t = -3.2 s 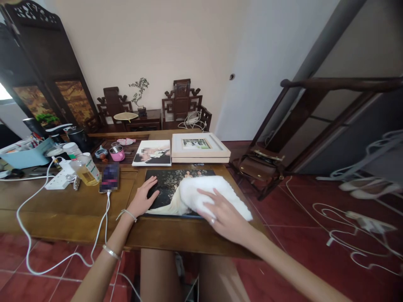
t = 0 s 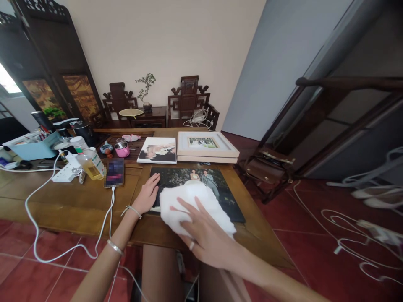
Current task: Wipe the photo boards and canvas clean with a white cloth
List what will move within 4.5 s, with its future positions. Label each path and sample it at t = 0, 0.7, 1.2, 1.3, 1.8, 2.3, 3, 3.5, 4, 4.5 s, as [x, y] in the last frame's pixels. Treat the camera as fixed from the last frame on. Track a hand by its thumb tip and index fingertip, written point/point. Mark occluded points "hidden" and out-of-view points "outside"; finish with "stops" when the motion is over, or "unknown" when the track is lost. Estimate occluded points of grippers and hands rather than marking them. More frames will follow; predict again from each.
white fluffy cloth: [193, 211] [180, 196] [186, 173] [176, 169] [212, 171] [228, 215] [230, 195] [222, 178] [234, 208] [218, 174]
left hand: [158, 186]/[163, 177] [153, 181]/[157, 171] [161, 187]/[165, 179] stops
right hand: [185, 232]/[179, 233] [171, 218]/[168, 220] [172, 171]/[170, 171] [163, 166]/[161, 163] [199, 171]/[199, 168] [222, 235]/[225, 241] [219, 209]/[220, 216] [210, 185]/[208, 187] [222, 224]/[227, 232] [206, 182]/[205, 185]

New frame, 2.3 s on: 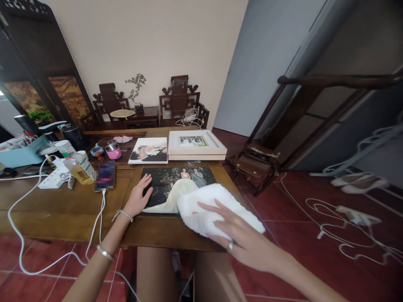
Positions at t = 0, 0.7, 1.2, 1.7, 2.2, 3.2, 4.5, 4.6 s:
white fluffy cloth: [216, 211] [217, 192] [210, 175] [221, 204] [206, 172] [196, 171] [186, 202] [183, 187]
right hand: [210, 231]/[213, 237] [207, 207]/[209, 213] [199, 183]/[198, 186] [211, 221]/[216, 228] [195, 181]/[195, 183] [182, 176]/[183, 179] [177, 221]/[172, 223] [171, 200]/[169, 201]

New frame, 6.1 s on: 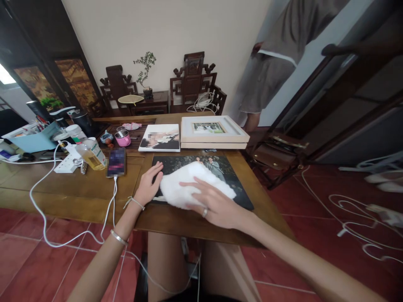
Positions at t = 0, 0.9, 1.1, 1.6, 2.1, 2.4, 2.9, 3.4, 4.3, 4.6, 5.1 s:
white fluffy cloth: [192, 185] [219, 158] [228, 165] [229, 181] [232, 174] [240, 207] [225, 159] [224, 197] [212, 184] [201, 159] [204, 188]
left hand: [162, 173]/[166, 166] [167, 178]/[168, 167] [167, 178]/[168, 167] [169, 180]/[168, 167] [169, 179]/[168, 167] [168, 179]/[168, 167] [166, 177]/[167, 165] stops
right hand: [189, 206]/[187, 207] [207, 156]/[204, 160] [216, 169]/[213, 172] [220, 192]/[223, 200] [221, 182]/[219, 186] [236, 225]/[238, 234] [215, 162]/[211, 165] [214, 218]/[219, 224] [198, 200]/[197, 201] [186, 169]/[186, 168] [197, 210]/[193, 212]

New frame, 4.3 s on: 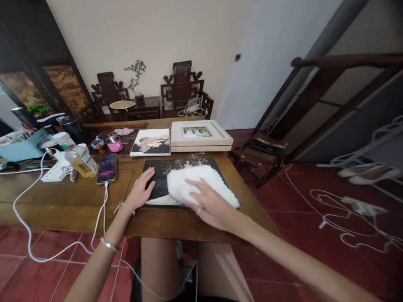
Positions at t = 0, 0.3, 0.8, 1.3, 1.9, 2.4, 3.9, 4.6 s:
white fluffy cloth: [200, 186] [189, 162] [192, 191] [186, 172] [180, 167] [188, 202] [176, 161] [212, 203]
right hand: [187, 202]/[187, 204] [175, 173]/[176, 172] [186, 212]/[183, 215] [178, 184]/[173, 185] [167, 176]/[166, 175] [184, 227]/[177, 227] [164, 160]/[163, 158] [204, 217]/[209, 226]

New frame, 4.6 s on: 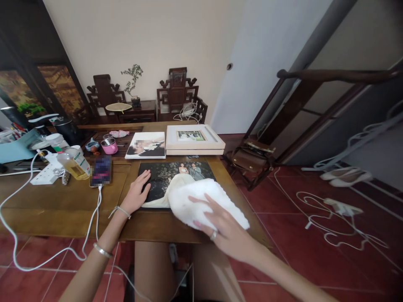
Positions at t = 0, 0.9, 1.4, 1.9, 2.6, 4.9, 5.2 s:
white fluffy cloth: [205, 206] [215, 209] [190, 169] [186, 185] [182, 207] [213, 200] [205, 166]
right hand: [198, 220]/[202, 228] [206, 227]/[211, 237] [176, 174]/[177, 179] [173, 196]/[175, 199] [174, 227]/[175, 233] [209, 213]/[209, 215] [197, 167]/[200, 174]

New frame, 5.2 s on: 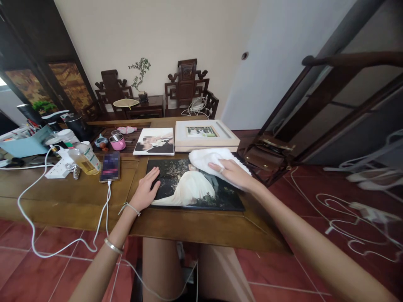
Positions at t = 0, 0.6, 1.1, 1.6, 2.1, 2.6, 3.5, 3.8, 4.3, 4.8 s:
white fluffy cloth: [218, 164] [211, 178] [194, 200] [179, 175] [197, 169] [192, 165] [209, 167] [192, 182] [219, 170] [180, 193]
left hand: [160, 182]/[162, 170] [160, 180]/[163, 170] [160, 180]/[163, 171] [151, 172]/[153, 162] [160, 181]/[164, 174] [160, 181]/[164, 174] [160, 181]/[163, 172] [160, 181]/[163, 171] [160, 181]/[163, 172] [154, 176]/[157, 164]
right hand: [209, 164]/[211, 171] [199, 188]/[204, 195] [185, 219]/[186, 228] [164, 187]/[165, 189] [182, 171]/[183, 175] [180, 166]/[180, 168] [194, 167]/[195, 173] [178, 193]/[176, 195] [202, 171]/[203, 176] [179, 216]/[180, 218]

